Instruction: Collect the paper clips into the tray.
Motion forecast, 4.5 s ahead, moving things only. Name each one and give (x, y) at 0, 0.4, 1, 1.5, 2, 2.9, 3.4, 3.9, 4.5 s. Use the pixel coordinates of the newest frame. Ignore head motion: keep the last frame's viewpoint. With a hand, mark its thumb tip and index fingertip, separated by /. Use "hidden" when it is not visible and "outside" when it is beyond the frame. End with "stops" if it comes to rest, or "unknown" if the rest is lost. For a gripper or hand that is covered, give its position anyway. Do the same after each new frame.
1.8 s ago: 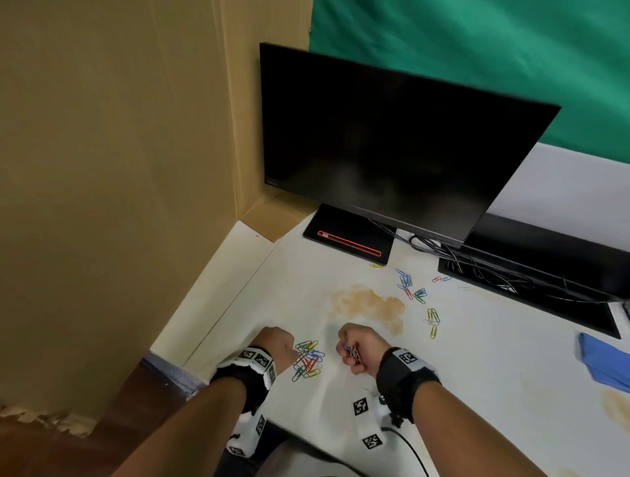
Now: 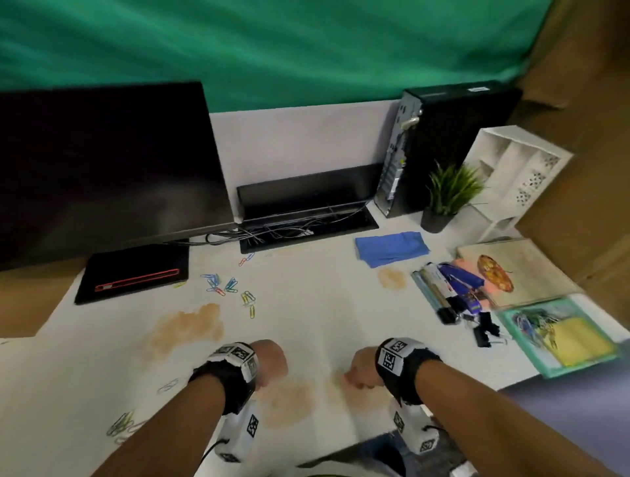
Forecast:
left hand: (284, 371)/(281, 376) (390, 342)/(391, 343) (484, 325)/(488, 331) (534, 316)/(550, 311) (493, 330)/(488, 334) (144, 407)/(135, 407) (119, 431)/(120, 409) (103, 426)/(111, 412) (107, 442)/(110, 438)
right hand: (346, 380)/(363, 388) (482, 349)/(483, 354) (569, 325)/(548, 309) (589, 346)/(572, 334) (521, 313)/(525, 319) (262, 379)/(267, 377) (170, 392)/(158, 385) (152, 408)/(145, 395) (142, 418)/(142, 418)

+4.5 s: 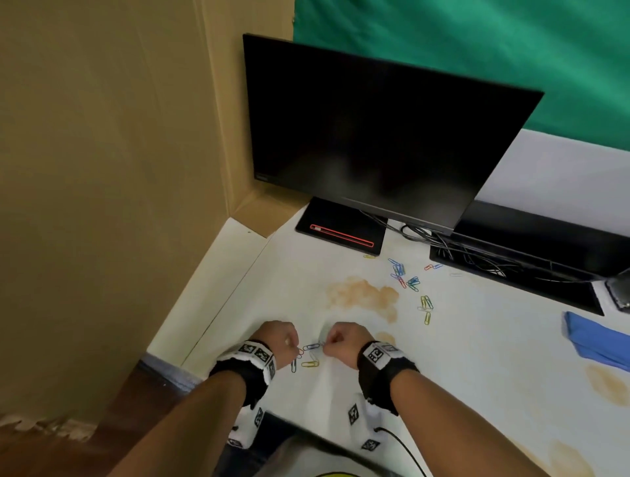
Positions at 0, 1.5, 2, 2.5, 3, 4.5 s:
bunch of colored paper clips: (309, 353) (332, 319) hidden hidden hidden hidden
left hand: (295, 345)/(296, 344) (293, 347)/(293, 340) (292, 353)/(294, 349) (282, 363)/(290, 355) (286, 361)/(287, 360) (302, 324)/(306, 324)
right hand: (323, 346)/(326, 347) (328, 300)/(336, 309) (312, 358)/(316, 351) (333, 347)/(339, 347) (333, 340)/(338, 350) (385, 368)/(389, 369)

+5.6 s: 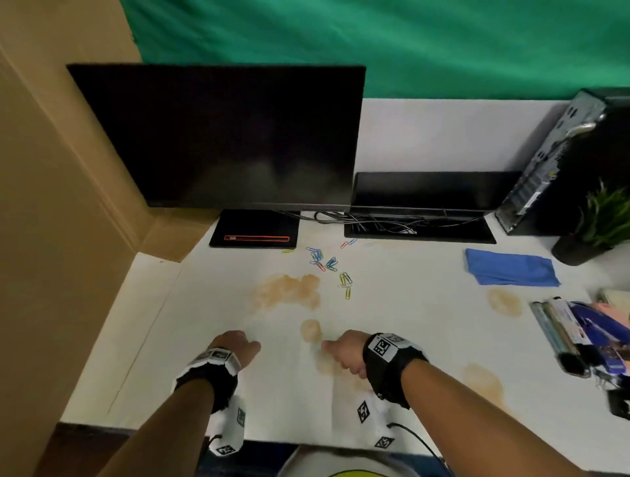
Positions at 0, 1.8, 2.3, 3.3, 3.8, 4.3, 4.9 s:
bunch of colored paper clips: (324, 262) (324, 262) (324, 262) (324, 262) hidden hidden (360, 288)
left hand: (255, 339)/(248, 348) outside outside (289, 282)/(289, 275) (298, 267)/(291, 246) (337, 272)/(336, 254) (348, 268)/(347, 251)
right hand: (323, 345)/(341, 361) outside outside (332, 276)/(331, 269) (302, 253)/(297, 235) (347, 282)/(337, 262) (365, 276)/(351, 249)

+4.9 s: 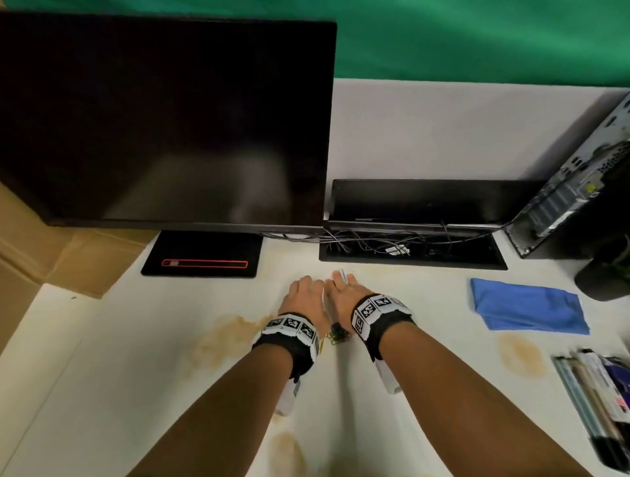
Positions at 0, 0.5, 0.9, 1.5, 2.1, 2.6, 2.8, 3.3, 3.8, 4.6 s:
bunch of colored paper clips: (338, 333) hidden hidden hidden (377, 399) hidden hidden hidden hidden (423, 424)
left hand: (321, 309)/(321, 283) (354, 375)/(353, 317) (351, 391)/(358, 346) (336, 400)/(351, 378) (325, 374)/(337, 369) (336, 384)/(333, 380) (329, 388)/(328, 373) (316, 372)/(318, 383) (310, 364)/(306, 363) (326, 371)/(310, 366)
right hand: (344, 315)/(327, 277) (355, 310)/(338, 272) (367, 363)/(352, 328) (387, 389)/(379, 382) (420, 395)/(412, 390) (376, 398)/(381, 397) (400, 391)/(400, 404) (400, 433)/(405, 425) (408, 406)/(409, 401) (417, 410)/(416, 410)

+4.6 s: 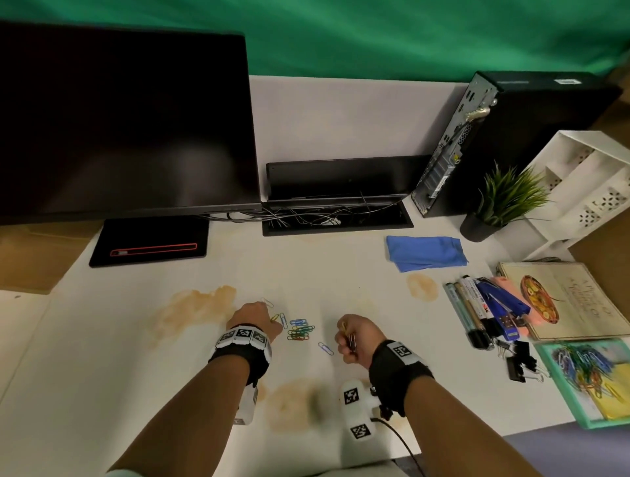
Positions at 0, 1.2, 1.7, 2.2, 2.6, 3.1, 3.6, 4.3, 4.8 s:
bunch of colored paper clips: (350, 340) hidden hidden (349, 338) (422, 347) (505, 358) (579, 367) stops
left hand: (277, 322)/(263, 322) (262, 306)/(269, 299) (278, 322)/(275, 323) (286, 315)/(282, 322) (335, 313)/(334, 314) (456, 346)/(463, 351) (540, 360)/(535, 359) (573, 356)/(588, 352) (358, 322)/(355, 322)
right hand: (347, 333)/(345, 331) (309, 324)/(312, 322) (311, 323)/(312, 322) (350, 328)/(348, 328) (378, 321)/(386, 340) (578, 364)/(574, 370) (620, 370)/(604, 354) (618, 368)/(604, 371) (420, 319)/(436, 339)

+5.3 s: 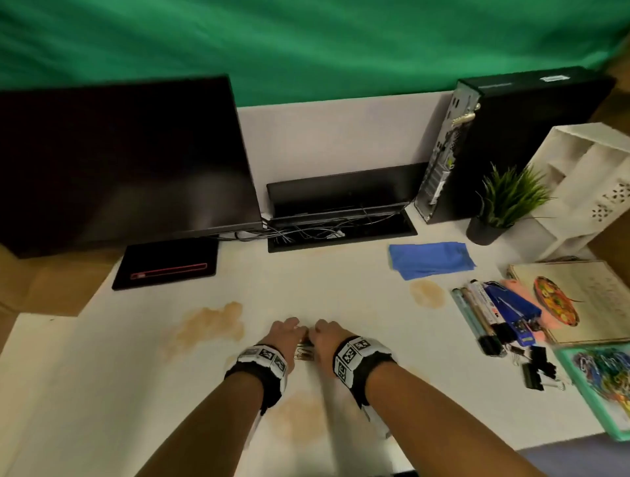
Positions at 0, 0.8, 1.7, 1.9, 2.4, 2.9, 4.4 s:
small bunch of colored paper clips: (305, 348) (306, 359) (306, 359) (306, 359) (306, 359) (305, 361) (303, 373)
left hand: (284, 353)/(304, 325) (289, 345)/(298, 340) (279, 345)/(274, 339) (295, 341)/(278, 338) (295, 355)/(303, 348) (292, 347)/(288, 351) (295, 358)/(296, 353)
right hand: (320, 353)/(314, 336) (329, 335)/(326, 339) (341, 336)/(341, 327) (318, 349)/(318, 345) (333, 342)/(334, 345) (312, 357)/(313, 351) (309, 370)/(314, 368)

